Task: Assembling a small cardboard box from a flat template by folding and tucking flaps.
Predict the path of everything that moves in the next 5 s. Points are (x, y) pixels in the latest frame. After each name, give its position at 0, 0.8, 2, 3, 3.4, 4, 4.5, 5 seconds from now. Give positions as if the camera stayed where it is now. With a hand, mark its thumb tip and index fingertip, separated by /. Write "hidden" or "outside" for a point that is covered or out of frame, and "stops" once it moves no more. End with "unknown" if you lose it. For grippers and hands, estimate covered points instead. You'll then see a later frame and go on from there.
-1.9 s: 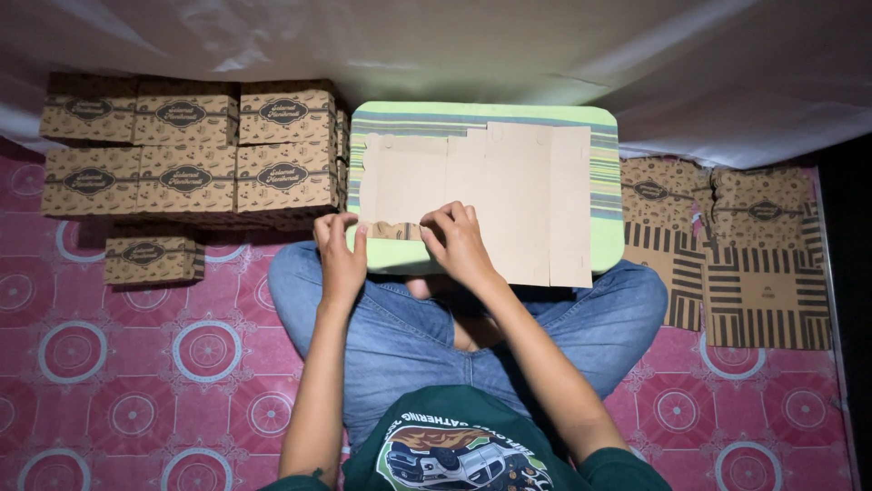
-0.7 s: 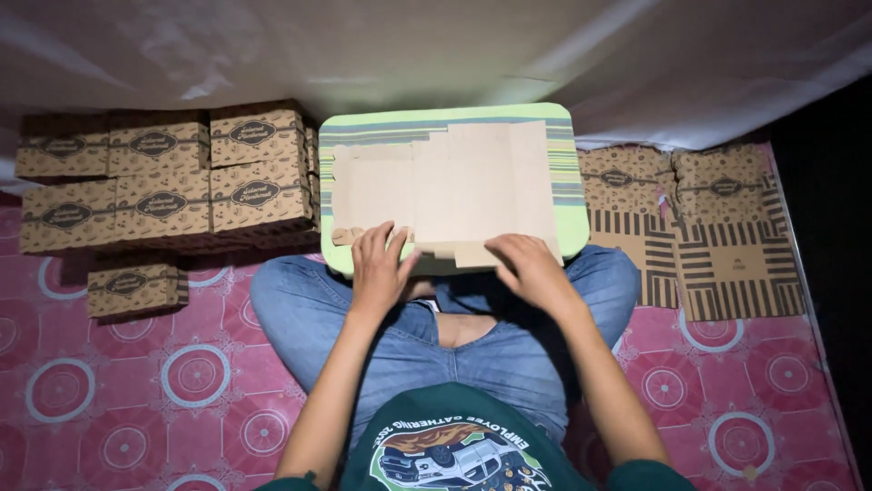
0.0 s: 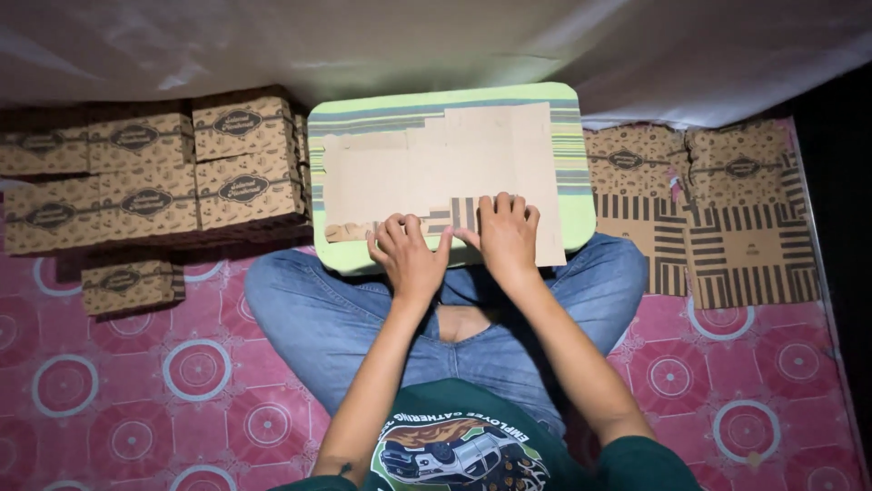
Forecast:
brown cardboard box template: (441, 176) (435, 181) (444, 175) (418, 221) (490, 211) (466, 148) (463, 158) (480, 174)
left hand: (451, 231)/(420, 228) (449, 233)/(416, 228) (457, 280)/(430, 265) (378, 320)/(370, 273) (355, 210)/(352, 189) (360, 235)/(368, 193) (377, 242)/(383, 225) (386, 226)/(374, 203)
right hand: (460, 233)/(485, 209) (532, 284)/(537, 219) (547, 248)/(550, 236) (444, 332)/(452, 281) (530, 248)/(567, 220) (469, 245)/(459, 212) (468, 230)/(454, 212) (448, 217)/(449, 196)

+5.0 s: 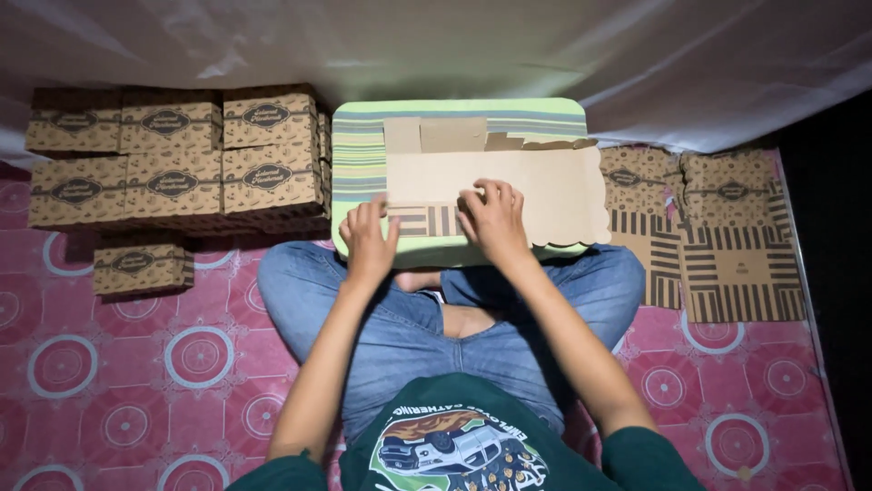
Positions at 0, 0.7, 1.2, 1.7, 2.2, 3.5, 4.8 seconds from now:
brown cardboard box template: (490, 180) (492, 186) (488, 186) (494, 176) (489, 178) (485, 179) (457, 166)
left hand: (398, 225)/(389, 202) (406, 237)/(398, 213) (417, 235)/(405, 210) (462, 252)/(468, 234) (459, 251)/(461, 228) (455, 253)/(458, 229) (424, 246)/(432, 239)
right hand: (458, 219)/(461, 200) (479, 235)/(482, 208) (505, 263)/(509, 223) (494, 231)/(508, 195) (527, 253)/(538, 210) (578, 227)/(598, 199) (525, 83)/(511, 67)

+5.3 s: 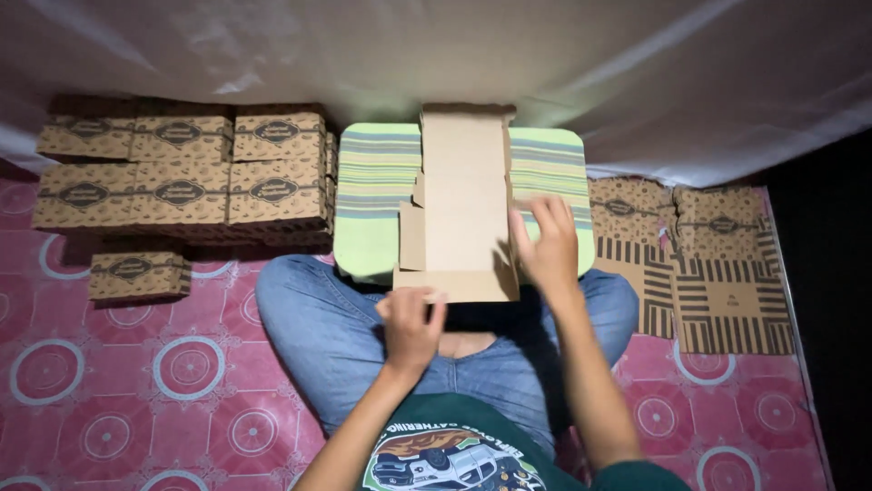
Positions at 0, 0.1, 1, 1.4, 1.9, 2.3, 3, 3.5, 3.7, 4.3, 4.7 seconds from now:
brown cardboard box template: (463, 205) (467, 208) (469, 201) (472, 192) (480, 190) (475, 188) (476, 188) (472, 193) (473, 187) (466, 194) (449, 191)
left hand: (443, 298)/(434, 292) (419, 296)/(392, 292) (438, 261)/(428, 262) (437, 242)/(407, 229) (430, 261)/(417, 249) (437, 265)/(426, 247) (437, 266)/(433, 249) (436, 266)/(435, 250) (448, 268)/(435, 251) (419, 266)/(417, 250) (463, 265)/(448, 242)
right hand: (511, 214)/(517, 207) (521, 258)/(528, 252) (521, 254)/(524, 253) (522, 236)/(527, 235) (447, 265)/(448, 258) (444, 277)/(445, 263) (448, 278)/(443, 267) (457, 271)/(450, 262) (451, 266)/(445, 260) (472, 260)/(469, 249) (505, 268)/(519, 248)

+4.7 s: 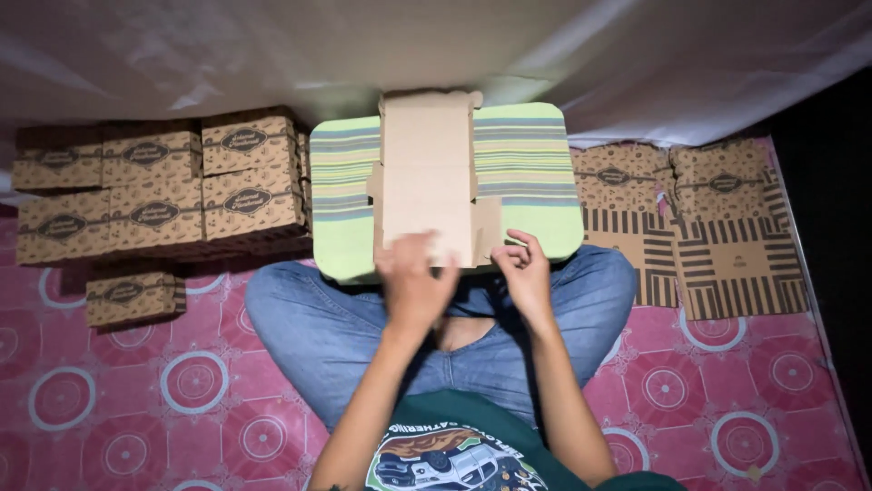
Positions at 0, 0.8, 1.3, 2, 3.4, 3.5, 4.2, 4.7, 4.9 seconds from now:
brown cardboard box template: (428, 180) (428, 177) (430, 176) (428, 176) (445, 170) (444, 175) (443, 176) (440, 181) (442, 187)
left hand: (448, 256)/(431, 234) (469, 262)/(469, 244) (471, 264)/(472, 247) (476, 260)/(478, 242) (399, 203)/(396, 165) (398, 204)/(398, 165) (409, 216)/(405, 166) (408, 206)/(394, 170) (410, 207)/(401, 164)
right hand: (495, 254)/(508, 232) (478, 253)/(487, 236) (475, 251)/(486, 235) (487, 253)/(490, 244) (493, 195)/(492, 161) (497, 196)/(492, 161) (483, 207)/(477, 162) (480, 188)/(490, 172) (477, 193)/(488, 167)

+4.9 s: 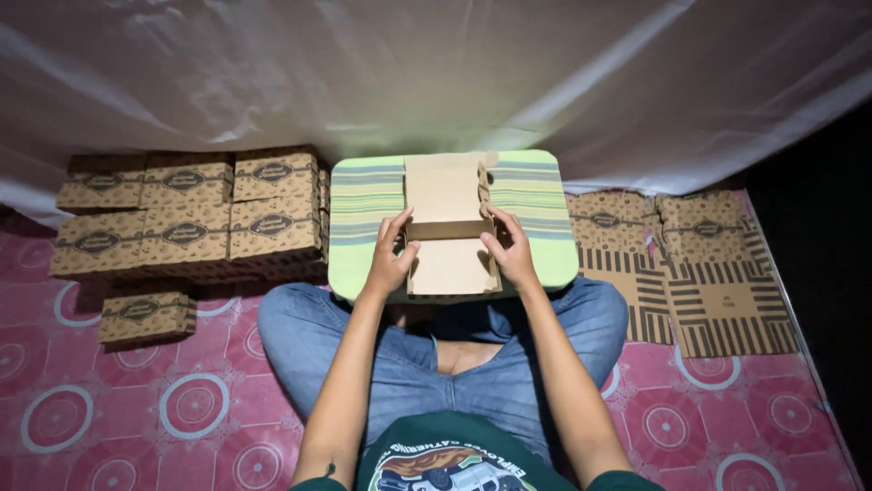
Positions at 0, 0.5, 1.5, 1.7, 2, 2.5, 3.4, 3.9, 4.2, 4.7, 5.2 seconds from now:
left hand: (419, 244)/(413, 206) (407, 241)/(420, 221) (402, 244)/(411, 224) (407, 247)/(413, 225) (404, 240)/(404, 219) (406, 248)/(396, 225) (412, 243)/(402, 228) (412, 246)/(400, 230) (411, 246)/(400, 233) (407, 250)/(399, 227) (415, 247)/(405, 238)
right hand: (480, 234)/(490, 212) (490, 233)/(492, 207) (486, 230)/(488, 225) (432, 239)/(436, 239) (412, 242)/(413, 242) (419, 244)/(416, 240) stops

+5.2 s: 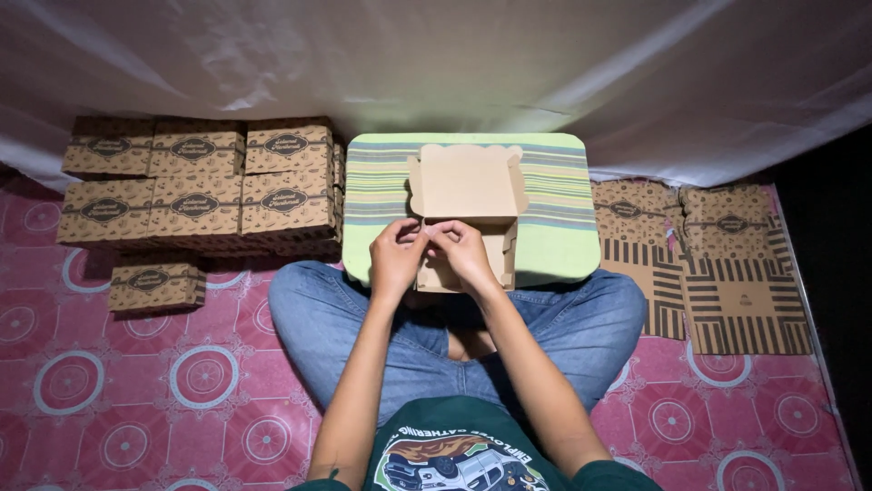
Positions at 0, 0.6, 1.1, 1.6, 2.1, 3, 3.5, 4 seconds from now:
brown cardboard box template: (467, 217) (460, 219) (464, 218) (464, 219) (462, 222) (464, 220) (468, 217) (485, 228)
left hand: (428, 233)/(418, 222) (464, 216)/(445, 206) (498, 225)/(502, 219) (501, 239)/(505, 230) (504, 241)/(506, 233) (404, 198)/(400, 191) (415, 187)/(407, 161) (433, 193)/(434, 175)
right hand: (429, 235)/(429, 230) (512, 240)/(520, 229) (515, 234)/(522, 220) (514, 229)/(522, 222) (515, 228)/(520, 222) (527, 208)/(533, 196) (470, 168)/(472, 163) (449, 176)/(448, 171)

